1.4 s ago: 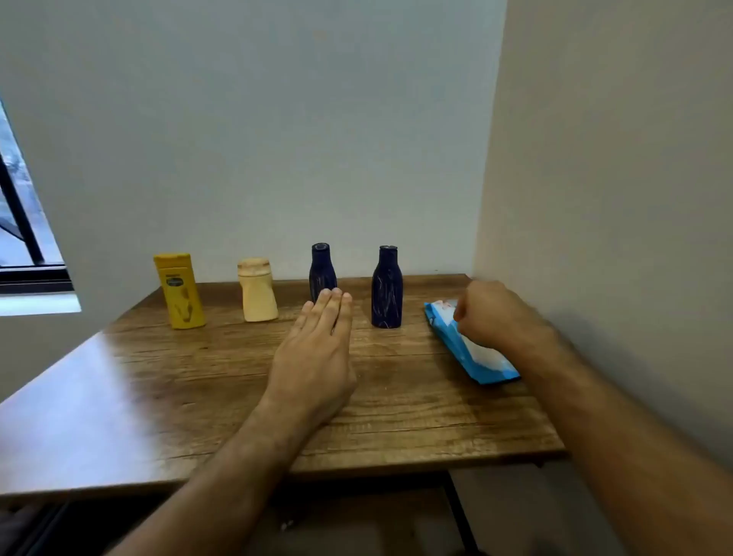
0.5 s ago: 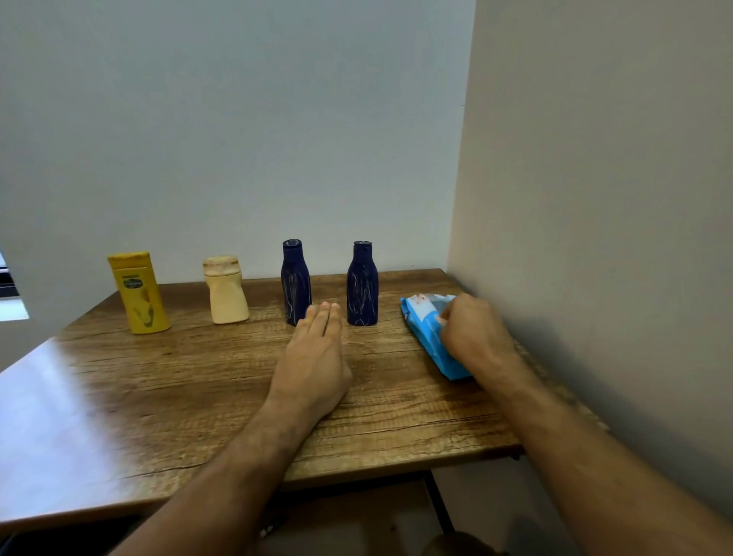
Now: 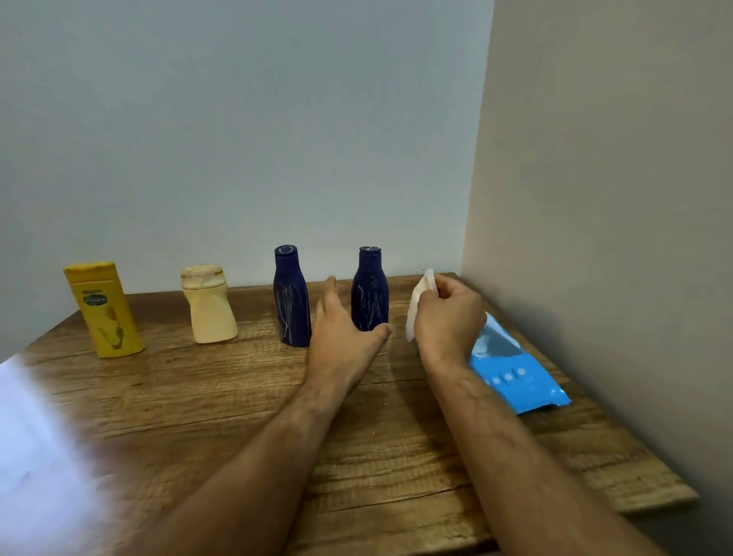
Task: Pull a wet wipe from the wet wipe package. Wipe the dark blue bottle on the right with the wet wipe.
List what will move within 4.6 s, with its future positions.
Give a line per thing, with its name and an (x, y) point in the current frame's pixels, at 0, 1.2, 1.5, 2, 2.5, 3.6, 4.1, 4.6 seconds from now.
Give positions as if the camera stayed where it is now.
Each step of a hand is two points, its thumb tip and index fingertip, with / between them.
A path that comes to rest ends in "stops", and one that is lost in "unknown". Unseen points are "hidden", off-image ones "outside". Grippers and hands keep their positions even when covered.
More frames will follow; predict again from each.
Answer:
dark blue bottle: (370, 293) (211, 348) (194, 342) (192, 337) (190, 335) (180, 334) (184, 338) (191, 341)
white wet wipe: (420, 300) (251, 328) (206, 305) (193, 353) (194, 366) (186, 382) (177, 389) (181, 375)
left hand: (393, 325)/(329, 272) (194, 315)/(232, 321) (175, 308)/(211, 311) (167, 308)/(212, 315) (164, 304)/(211, 313) (145, 307)/(198, 311) (155, 315)/(205, 318) (167, 319)/(213, 323)
right hand: (436, 281)/(437, 271) (252, 301)/(248, 288) (213, 299)/(201, 283) (195, 362)/(179, 345) (193, 374)/(185, 368) (187, 389)/(176, 383) (176, 393)/(163, 386) (178, 382)/(160, 371)

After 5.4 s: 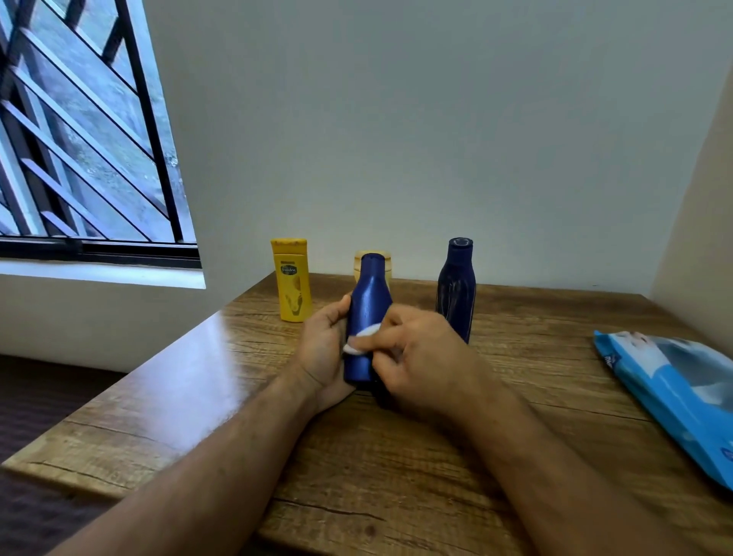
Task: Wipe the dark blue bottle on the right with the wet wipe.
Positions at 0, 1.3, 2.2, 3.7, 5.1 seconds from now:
dark blue bottle: (368, 321) (372, 321) (377, 330) stops
white wet wipe: (361, 339) (377, 300) (394, 283) (380, 284) (392, 292)
left hand: (352, 297)/(392, 305) (349, 297)/(390, 302) (362, 289)/(400, 306) (370, 296)/(408, 304) (370, 295)/(399, 297)
right hand: (367, 345)/(341, 333) (388, 309)/(374, 287) (404, 296)/(396, 267) (391, 295)/(382, 272) (397, 301)/(385, 278)

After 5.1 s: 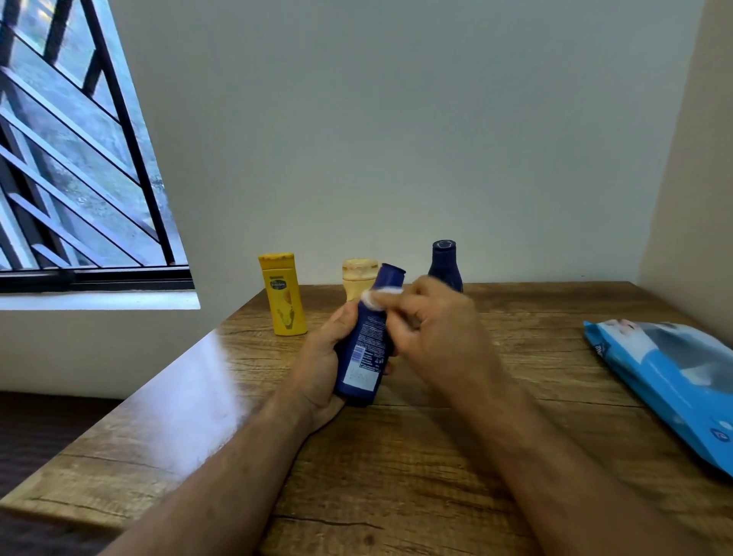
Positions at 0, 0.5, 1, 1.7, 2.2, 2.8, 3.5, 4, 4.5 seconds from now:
dark blue bottle: (369, 338) (370, 339) (368, 343) (351, 331) (353, 326) (342, 329) (346, 316) (353, 327) (350, 323)
white wet wipe: (378, 298) (387, 281) (382, 283) (363, 336) (344, 368) (351, 360) (399, 313) (384, 302) (390, 296)
left hand: (357, 303)/(386, 302) (366, 308)/(394, 313) (363, 314)/(379, 302) (344, 297)/(376, 314) (329, 299)/(371, 312) (322, 301)/(357, 312) (376, 342)/(355, 301) (369, 351)/(366, 312) (365, 349)/(359, 310)
right hand: (383, 306)/(370, 286) (399, 291)/(387, 268) (391, 292)/(381, 270) (368, 338)/(355, 329) (352, 370)/(327, 360) (365, 360)/(339, 355) (397, 301)/(384, 284) (395, 302)/(380, 284) (400, 297)/(388, 277)

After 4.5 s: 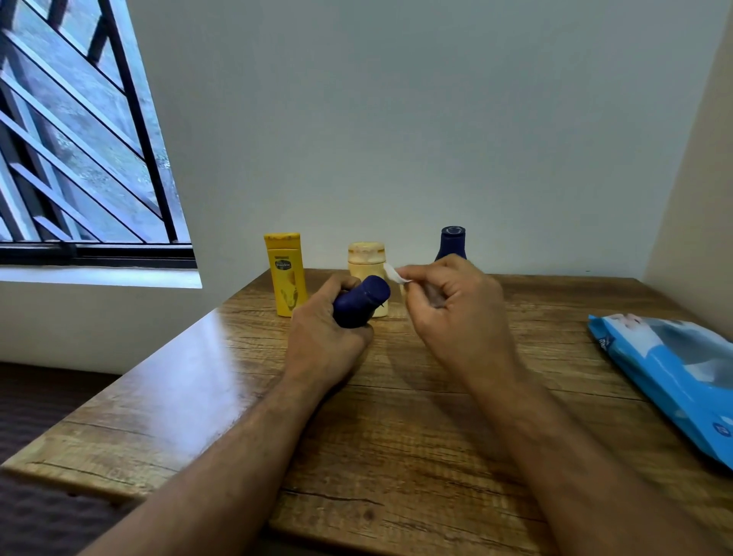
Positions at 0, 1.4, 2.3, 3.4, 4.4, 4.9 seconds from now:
dark blue bottle: (356, 305) (354, 293) (388, 290) (386, 301) (361, 277) (356, 274)
white wet wipe: (399, 279) (406, 277) (405, 263) (387, 248) (381, 305) (377, 295)
left hand: (370, 331)/(365, 293) (376, 317)/(352, 277) (398, 323)/(381, 250) (385, 265)/(407, 266) (344, 249)/(372, 258) (336, 250)/(339, 236)
right hand: (408, 280)/(397, 260) (424, 274)/(406, 251) (407, 268)/(405, 256) (397, 268)/(391, 237) (393, 329)/(369, 310) (391, 304)/(375, 279)

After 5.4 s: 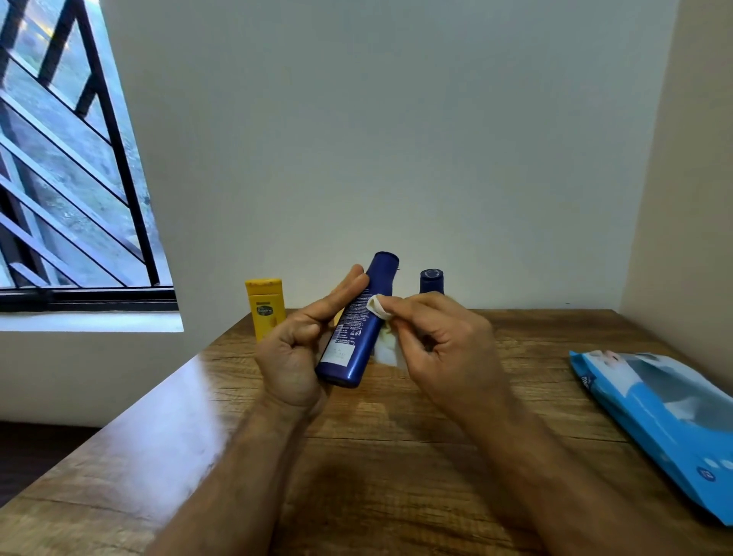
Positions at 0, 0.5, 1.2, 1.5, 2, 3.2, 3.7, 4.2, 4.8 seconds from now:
dark blue bottle: (360, 321) (351, 331) (352, 334) (344, 337) (341, 342) (348, 333) (348, 334) (344, 328) (359, 355)
white wet wipe: (384, 323) (393, 324) (392, 320) (356, 337) (352, 342) (374, 316) (374, 315) (377, 314) (385, 304)
left hand: (321, 322)/(360, 283) (348, 312)/(374, 291) (368, 352)/(375, 315) (369, 344)/(370, 318) (368, 344)/(367, 320) (362, 349)/(370, 324) (369, 350)/(377, 325) (368, 347)/(373, 330) (369, 334)/(374, 312)
right hand: (397, 317)/(385, 288) (404, 317)/(397, 286) (409, 308)/(400, 279) (364, 350)/(354, 326) (362, 355)/(351, 326) (393, 323)/(374, 299) (390, 326)/(374, 304) (391, 327)/(377, 302) (402, 314)/(389, 290)

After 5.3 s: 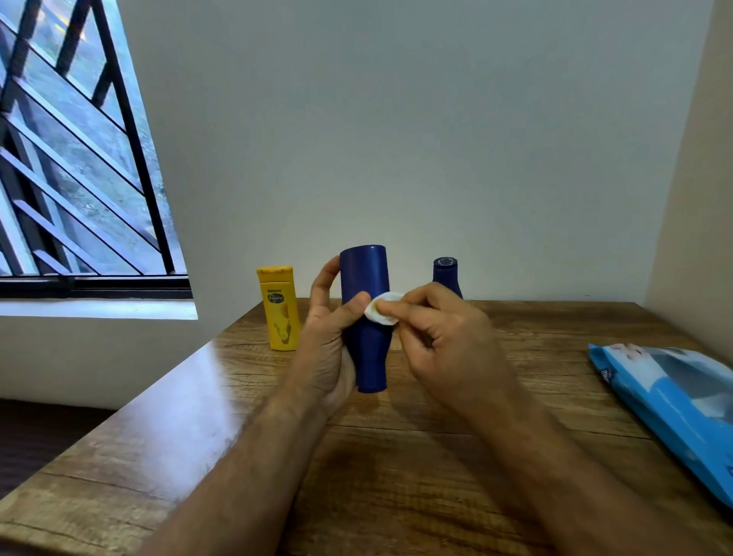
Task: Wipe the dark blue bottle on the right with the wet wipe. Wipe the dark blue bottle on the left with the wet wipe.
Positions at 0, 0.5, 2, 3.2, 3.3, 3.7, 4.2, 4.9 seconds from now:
dark blue bottle: (368, 316) (377, 318) (347, 297) (374, 275) (394, 284) (457, 327) (526, 323) (532, 317)
white wet wipe: (384, 308) (369, 333) (401, 300) (444, 318) (442, 317) (496, 319) (559, 305) (574, 295)
left hand: (371, 291)/(352, 256) (364, 294)/(371, 259) (326, 282)/(329, 276) (343, 281)/(339, 275) (366, 293)/(354, 284) (457, 355)/(447, 324) (533, 347)/(515, 319) (528, 370)/(499, 321)
right hand: (397, 320)/(384, 296) (385, 346)/(366, 328) (410, 304)/(397, 281) (451, 294)/(438, 291) (450, 289)/(436, 282) (498, 294)/(482, 294) (560, 308)/(557, 294) (575, 299)/(587, 299)

